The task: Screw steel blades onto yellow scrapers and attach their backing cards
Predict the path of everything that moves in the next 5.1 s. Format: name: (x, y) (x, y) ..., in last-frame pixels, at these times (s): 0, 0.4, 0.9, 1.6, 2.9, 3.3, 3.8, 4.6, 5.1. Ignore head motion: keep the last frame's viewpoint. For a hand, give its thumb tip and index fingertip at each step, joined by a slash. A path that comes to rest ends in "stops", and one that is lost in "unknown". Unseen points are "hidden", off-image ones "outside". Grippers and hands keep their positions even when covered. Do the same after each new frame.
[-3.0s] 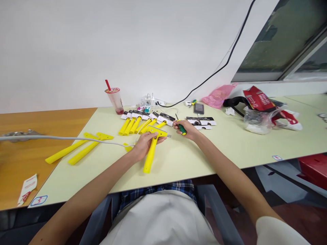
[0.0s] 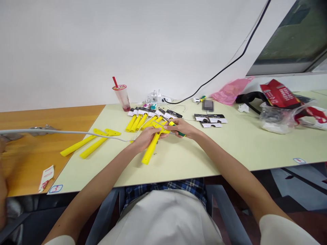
yellow scraper: (154, 143) (150, 140) (156, 126) (156, 124) (149, 134) (148, 135) (155, 144) (133, 123) (138, 127)
green and yellow screwdriver: (173, 126) (171, 128) (173, 125) (173, 124) (176, 124) (177, 123) (175, 125) (165, 135) (165, 132)
steel blade: (160, 125) (161, 123) (162, 121) (162, 118) (159, 118) (159, 118) (171, 132) (138, 105) (145, 110)
left hand: (163, 129)/(164, 128) (163, 129)/(160, 125) (158, 132)/(163, 124) (159, 132)/(161, 127) (152, 128)/(150, 123) (153, 128)/(151, 123) (162, 138)/(163, 132) (135, 114)/(131, 107) (142, 119)/(138, 110)
right hand: (162, 130)/(166, 128) (161, 131)/(165, 131) (163, 125)/(166, 126) (164, 121)/(166, 125) (169, 126)/(167, 123) (172, 124)/(168, 122) (167, 129)/(167, 128) (164, 141)/(160, 135) (164, 134)/(164, 129)

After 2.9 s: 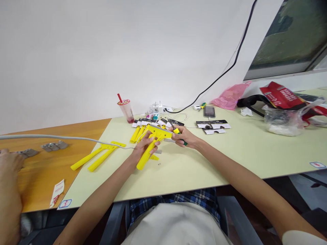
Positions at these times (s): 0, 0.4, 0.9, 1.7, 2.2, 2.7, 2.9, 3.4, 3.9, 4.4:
yellow scraper: (152, 144) (151, 145) (158, 154) (137, 134) (142, 138) (146, 140) (147, 140) stops
green and yellow screwdriver: (177, 133) (178, 132) (177, 134) (168, 144) (168, 142) (166, 145) (168, 142) (162, 148) (165, 143) (166, 142)
steel blade: (160, 128) (161, 128) (173, 141) (141, 117) (147, 122) (153, 124) (154, 124) hidden hidden hidden
left hand: (155, 138)/(153, 133) (155, 138)/(153, 133) (165, 148)/(165, 141) (139, 126)/(135, 119) (145, 130)/(141, 122) (149, 133)/(146, 127) (149, 133)/(147, 128) (153, 135)/(150, 131) stops
right hand: (171, 135)/(169, 132) (173, 133)/(170, 132) (169, 138)/(169, 138) (167, 150)/(163, 144) (167, 143)/(167, 139) (164, 146)/(164, 140) (166, 141)/(166, 136) (165, 149)/(162, 145) (165, 141)/(165, 139) (167, 139)/(165, 137)

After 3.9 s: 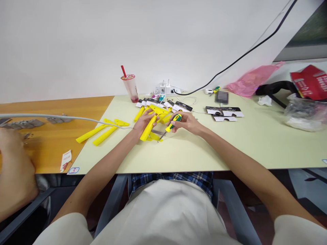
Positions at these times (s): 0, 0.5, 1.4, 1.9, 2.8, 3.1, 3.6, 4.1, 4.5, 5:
yellow scraper: (152, 122) (153, 123) (153, 125) (153, 125) (156, 130) (158, 132) stops
green and yellow screwdriver: (171, 125) (172, 124) (168, 127) (168, 126) (183, 108) stops
left hand: (156, 114)/(152, 110) (158, 115)/(155, 110) (158, 117)/(156, 113) (158, 116)/(156, 113) (163, 122)/(161, 119) (166, 125)/(165, 121) stops
right hand: (172, 123)/(171, 121) (174, 121)/(172, 119) (169, 129)/(167, 124) (170, 127)/(168, 123) (188, 103)/(187, 102) (189, 102)/(187, 101) (187, 103)/(187, 102) stops

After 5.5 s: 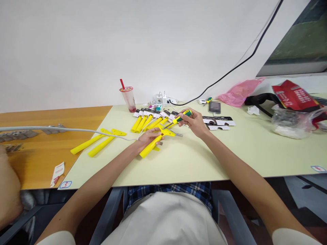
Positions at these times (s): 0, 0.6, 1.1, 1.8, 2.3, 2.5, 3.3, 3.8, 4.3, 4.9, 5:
yellow scraper: (154, 142) (154, 142) (154, 143) (154, 147) (154, 148) (154, 148) (154, 147) (160, 147) (160, 149) stops
green and yellow screwdriver: (179, 118) (179, 118) (179, 119) (179, 120) (179, 120) (180, 119) (173, 118) (169, 116) (172, 120) stops
left hand: (163, 135)/(161, 130) (162, 134)/(161, 130) (163, 134)/(161, 131) (165, 131)/(163, 133) (166, 132)/(165, 134) (166, 133)/(166, 134) (164, 131)/(164, 133) (170, 138)/(163, 135) stops
right hand: (180, 115)/(181, 114) (180, 113)/(182, 113) (180, 113)/(181, 115) (179, 113)/(182, 117) (179, 113)/(182, 117) (181, 112)/(182, 115) (168, 125)/(170, 115) (164, 117)/(163, 106) (170, 123)/(172, 103) (167, 127)/(169, 111) (167, 127)/(169, 110)

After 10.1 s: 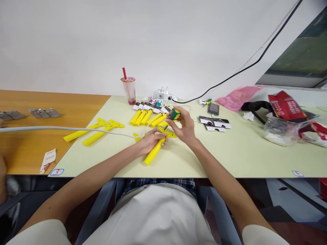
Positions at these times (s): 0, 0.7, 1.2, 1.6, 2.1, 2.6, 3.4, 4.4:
right hand: (168, 123)/(173, 106) (164, 127)/(171, 110) (166, 124)/(172, 108) (166, 124)/(169, 107) (167, 123)/(170, 106) (167, 123)/(168, 103) (167, 123)/(169, 102) (164, 124)/(170, 105)

